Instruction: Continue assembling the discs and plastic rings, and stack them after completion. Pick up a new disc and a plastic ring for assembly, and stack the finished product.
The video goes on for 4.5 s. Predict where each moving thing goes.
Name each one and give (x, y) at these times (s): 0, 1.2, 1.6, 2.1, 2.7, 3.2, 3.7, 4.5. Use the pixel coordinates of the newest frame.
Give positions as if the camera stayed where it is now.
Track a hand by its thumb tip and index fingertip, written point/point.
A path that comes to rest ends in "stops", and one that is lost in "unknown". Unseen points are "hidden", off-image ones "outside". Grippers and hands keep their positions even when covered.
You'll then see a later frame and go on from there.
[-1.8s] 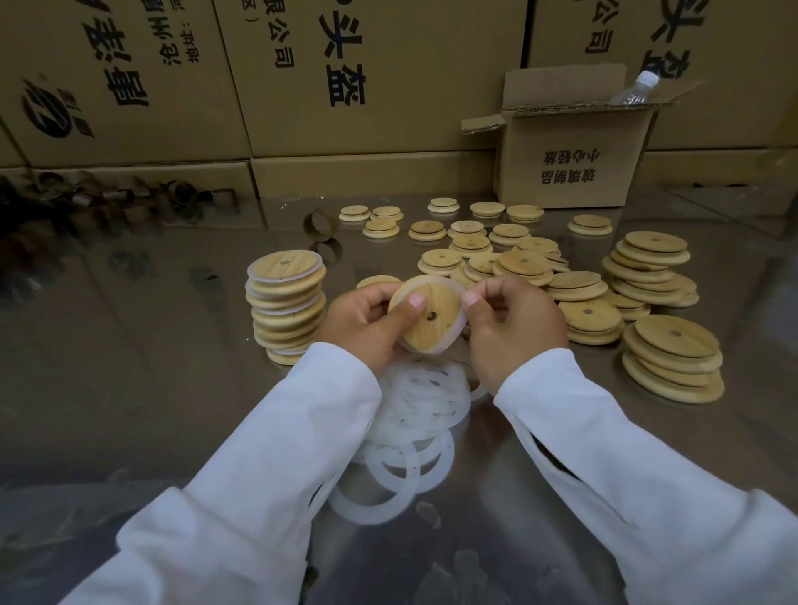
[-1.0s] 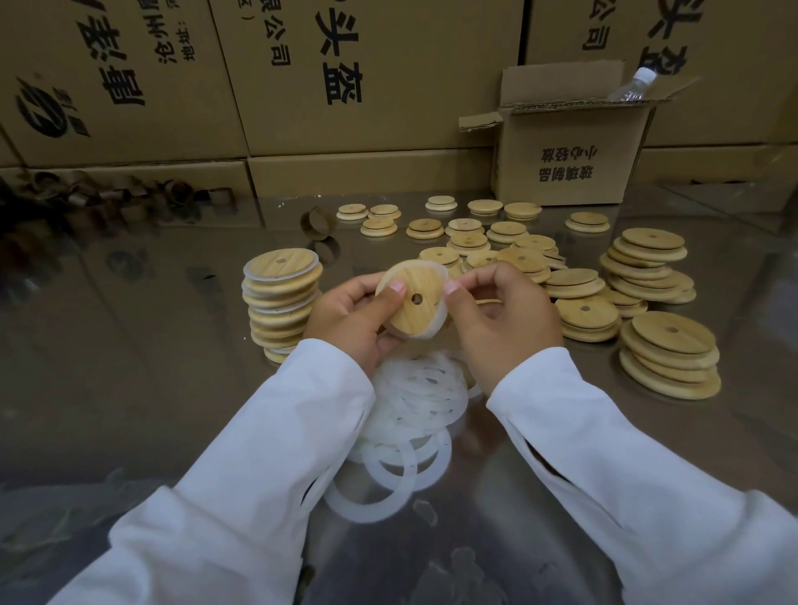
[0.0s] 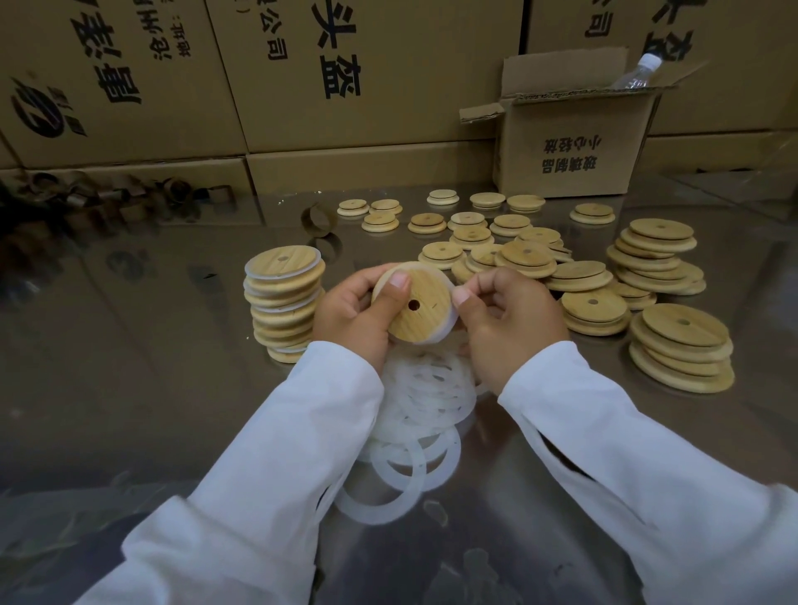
round bamboo disc with hole: (414, 303) (411, 291) (410, 291) (414, 295) (405, 287) (405, 288) (452, 287) (493, 292)
translucent white plastic ring: (418, 304) (410, 292) (412, 293) (414, 294) (405, 287) (406, 289) (452, 288) (491, 301)
left hand: (402, 275)/(415, 267) (405, 272)/(397, 263) (395, 272)/(398, 260) (399, 274)/(401, 265) (390, 271)/(395, 265) (391, 271)/(400, 269) (396, 271)/(400, 266) (400, 276)/(377, 245)
right hand: (451, 284)/(454, 294) (433, 296)/(441, 301) (442, 296)/(442, 303) (444, 300)/(447, 306) (433, 300)/(438, 301) (433, 293)/(443, 287) (485, 259)/(476, 267) (502, 268)/(516, 259)

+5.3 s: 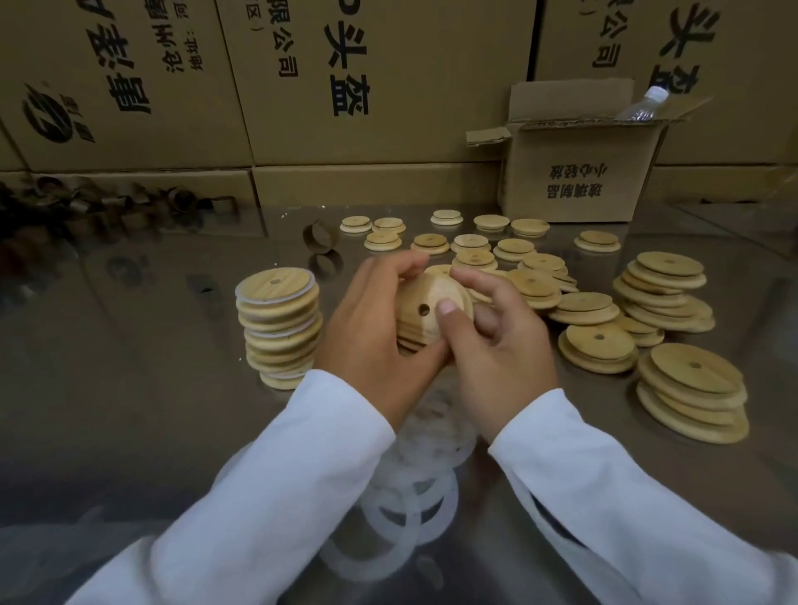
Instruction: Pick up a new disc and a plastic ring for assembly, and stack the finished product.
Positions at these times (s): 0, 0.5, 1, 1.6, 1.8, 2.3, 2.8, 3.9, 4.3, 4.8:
round bamboo disc with hole: (430, 308) (426, 311) (404, 317) (399, 314) (404, 332) (423, 343) (423, 333) (417, 339) (405, 326) (410, 322)
translucent white plastic ring: hidden hidden (438, 395) (491, 266) (460, 284) (424, 339) (422, 329) (421, 328) (410, 320) (412, 318)
left hand: (462, 329)/(437, 250) (408, 300)/(413, 300) (387, 288)/(396, 284) (385, 288)/(392, 278) (395, 302)/(404, 302) (412, 325)/(426, 315) (403, 306)/(425, 288) (397, 308)/(414, 301) (384, 299)/(404, 290) (387, 298)/(404, 287)
right hand: (433, 298)/(440, 266) (466, 291)/(470, 257) (415, 368)/(418, 366) (524, 254)/(514, 258) (472, 269)/(456, 268) (446, 308)/(441, 314) (446, 298)/(445, 311) (448, 301)/(445, 316) (442, 301)/(441, 314) (445, 296)/(441, 308)

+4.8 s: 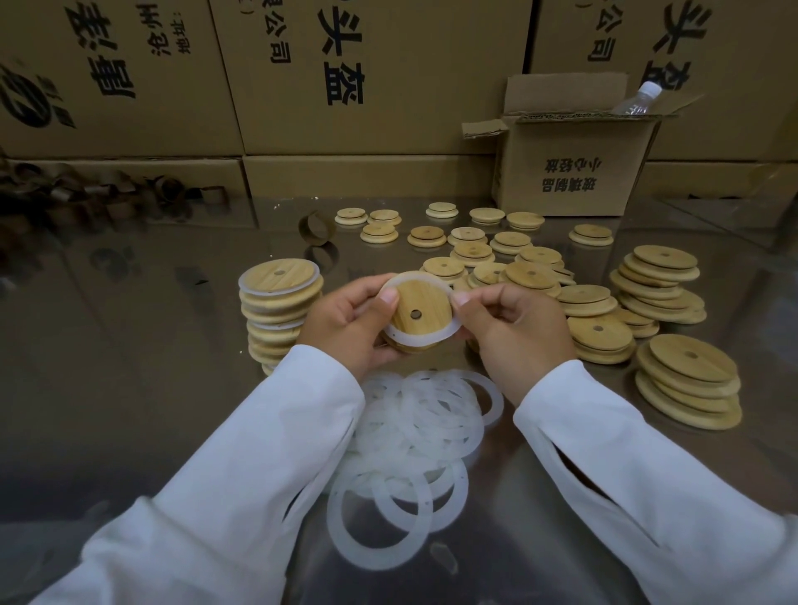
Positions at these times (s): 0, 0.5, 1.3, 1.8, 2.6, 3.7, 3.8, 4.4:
translucent white plastic ring: (419, 309) (423, 299) (420, 321) (419, 327) (409, 315) (410, 316) (410, 317) (404, 315)
left hand: (393, 289)/(411, 278) (398, 292)/(408, 276) (410, 304)/(420, 299) (421, 316)/(425, 305) (412, 306)/(412, 298) (408, 299)/(407, 301) (407, 300)/(409, 299) (397, 290)/(402, 294)
right hand: (451, 287)/(449, 299) (455, 297)/(451, 302) (454, 299)/(453, 306) (451, 296)/(454, 310) (440, 292)/(442, 301) (445, 298)/(445, 307) (444, 299)/(444, 306) (438, 301)/(435, 314)

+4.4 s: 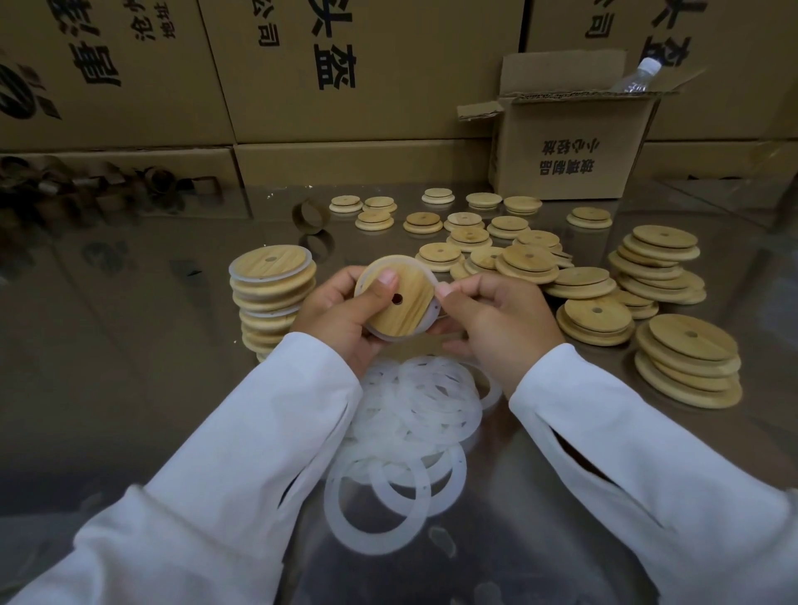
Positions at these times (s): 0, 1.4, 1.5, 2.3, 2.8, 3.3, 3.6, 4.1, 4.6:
left hand: (392, 275)/(397, 278) (391, 277)/(393, 284) (390, 278)/(389, 284) (390, 274)/(386, 283) (379, 270)/(382, 275) (381, 274)/(386, 285) (382, 275)/(386, 286) (392, 278)/(400, 286) (382, 295)/(378, 273)
right hand: (434, 285)/(431, 298) (433, 296)/(427, 318) (434, 297)/(429, 319) (409, 316)/(418, 322) (409, 316)/(414, 308) (415, 324)/(412, 319) (410, 322)/(417, 312) (425, 287)/(435, 274) (466, 259)/(481, 260)

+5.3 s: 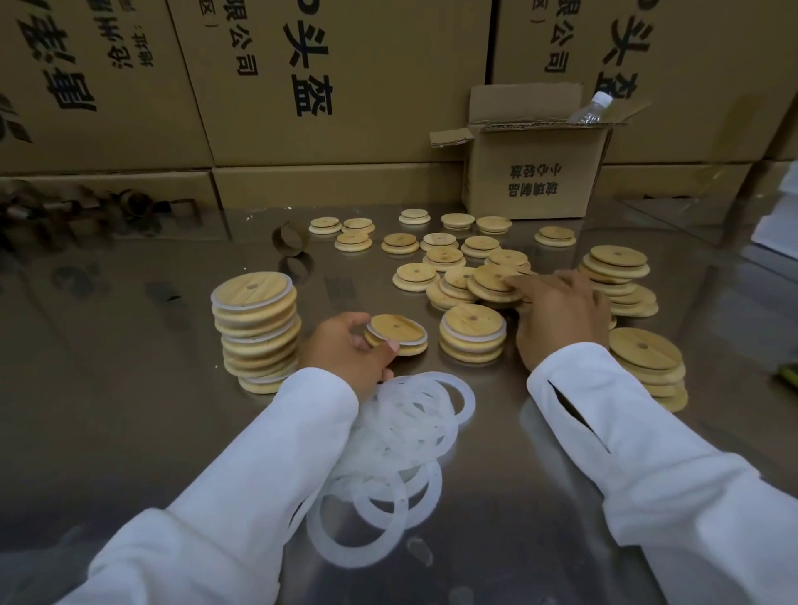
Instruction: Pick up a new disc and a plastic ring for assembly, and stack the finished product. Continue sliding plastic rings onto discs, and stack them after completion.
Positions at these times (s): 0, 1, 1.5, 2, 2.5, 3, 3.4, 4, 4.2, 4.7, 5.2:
round bamboo disc with hole: (496, 282) (485, 290) (436, 276) (385, 324) (375, 320) (401, 328) (391, 329) (395, 314) (395, 303) (405, 295) (416, 335)
translucent white plastic ring: hidden hidden hidden hidden (410, 327) (400, 327) (390, 327) (395, 317) (397, 306) (404, 292) (415, 335)
left hand: (394, 337)/(369, 310) (374, 330)/(378, 307) (387, 270)/(390, 282) (378, 280)/(384, 304) (360, 282)/(376, 299) (394, 298)/(414, 304) (378, 303)/(402, 304) (380, 304)/(393, 299) (375, 296)/(402, 293) (385, 291)/(401, 281) (411, 322)/(411, 310)
right hand: (530, 315)/(510, 275) (490, 310)/(485, 257) (434, 322)/(443, 241) (400, 382)/(411, 369) (427, 306)/(434, 309) (425, 303)/(428, 308) (418, 303)/(418, 313) (428, 305)/(421, 317) (429, 298)/(425, 307) (433, 292)/(439, 298) (427, 300)/(428, 303)

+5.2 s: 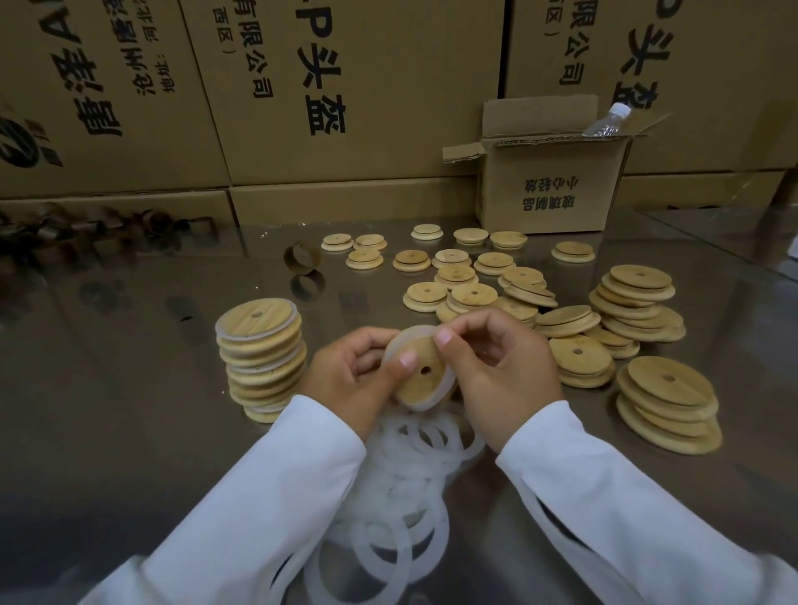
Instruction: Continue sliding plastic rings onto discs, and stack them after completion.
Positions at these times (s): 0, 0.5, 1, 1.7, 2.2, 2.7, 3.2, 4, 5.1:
round bamboo disc with hole: (421, 369) (413, 354) (408, 374) (412, 376) (409, 366) (405, 379) (398, 368) (395, 363) (388, 357)
translucent white plastic ring: (421, 367) (415, 354) (411, 373) (412, 375) (412, 366) (406, 377) (401, 368) (397, 365) (389, 358)
left hand: (417, 353)/(418, 340) (400, 347)/(405, 336) (408, 358)/(415, 343) (412, 358)/(416, 345) (411, 351)/(410, 341) (410, 353)/(417, 344) (399, 345)/(404, 339) (390, 342)/(396, 337) (380, 337)/(387, 333)
right hand: (434, 330)/(434, 334) (436, 324)/(439, 316) (426, 334)/(429, 341) (426, 333)/(432, 346) (438, 325)/(435, 334) (424, 336)/(426, 346) (425, 337)/(425, 338) (423, 339)/(422, 340) (419, 351)/(418, 355)

